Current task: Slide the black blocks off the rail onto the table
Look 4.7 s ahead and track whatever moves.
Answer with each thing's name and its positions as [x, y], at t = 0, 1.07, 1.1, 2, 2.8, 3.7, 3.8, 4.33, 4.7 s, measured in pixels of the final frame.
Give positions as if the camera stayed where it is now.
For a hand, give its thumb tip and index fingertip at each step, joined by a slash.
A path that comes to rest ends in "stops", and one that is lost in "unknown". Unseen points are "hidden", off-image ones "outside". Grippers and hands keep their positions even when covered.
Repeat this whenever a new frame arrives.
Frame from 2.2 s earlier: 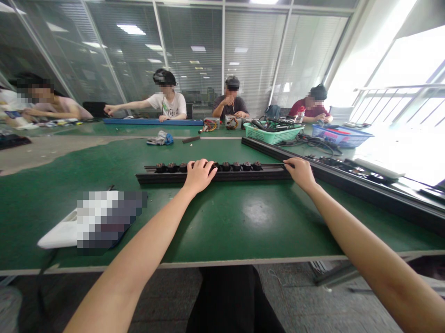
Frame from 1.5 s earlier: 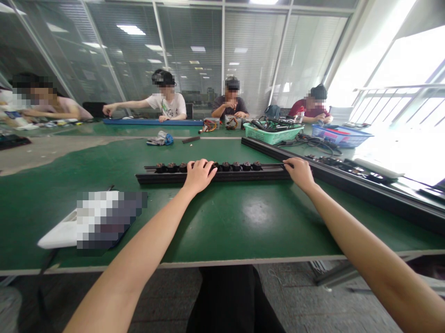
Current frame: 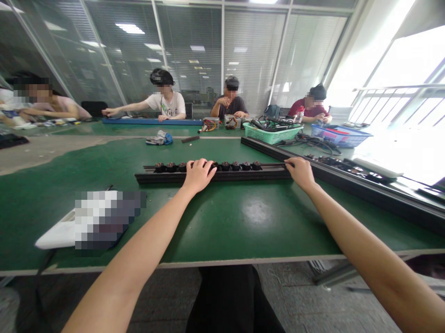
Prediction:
right hand: [287, 165]/[282, 163] [288, 164]/[283, 162] [288, 164]/[283, 162] [291, 164]/[286, 162] [292, 164]/[287, 162] [293, 164]/[289, 162] [293, 165]/[288, 162] [294, 164]/[289, 162] [296, 164]/[292, 162]

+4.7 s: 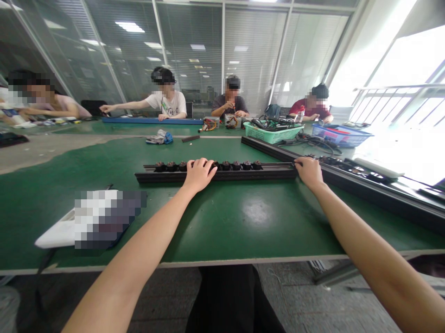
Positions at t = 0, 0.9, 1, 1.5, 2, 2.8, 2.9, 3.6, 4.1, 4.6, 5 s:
black block: [300, 165] [300, 166] [300, 166] [306, 166] [307, 179] [308, 182] stops
right hand: [297, 164]/[293, 162] [297, 164]/[294, 162] [298, 164]/[294, 162] [302, 166]/[299, 164] [303, 169]/[297, 168] [265, 168]/[259, 160] [259, 172]/[254, 162] stops

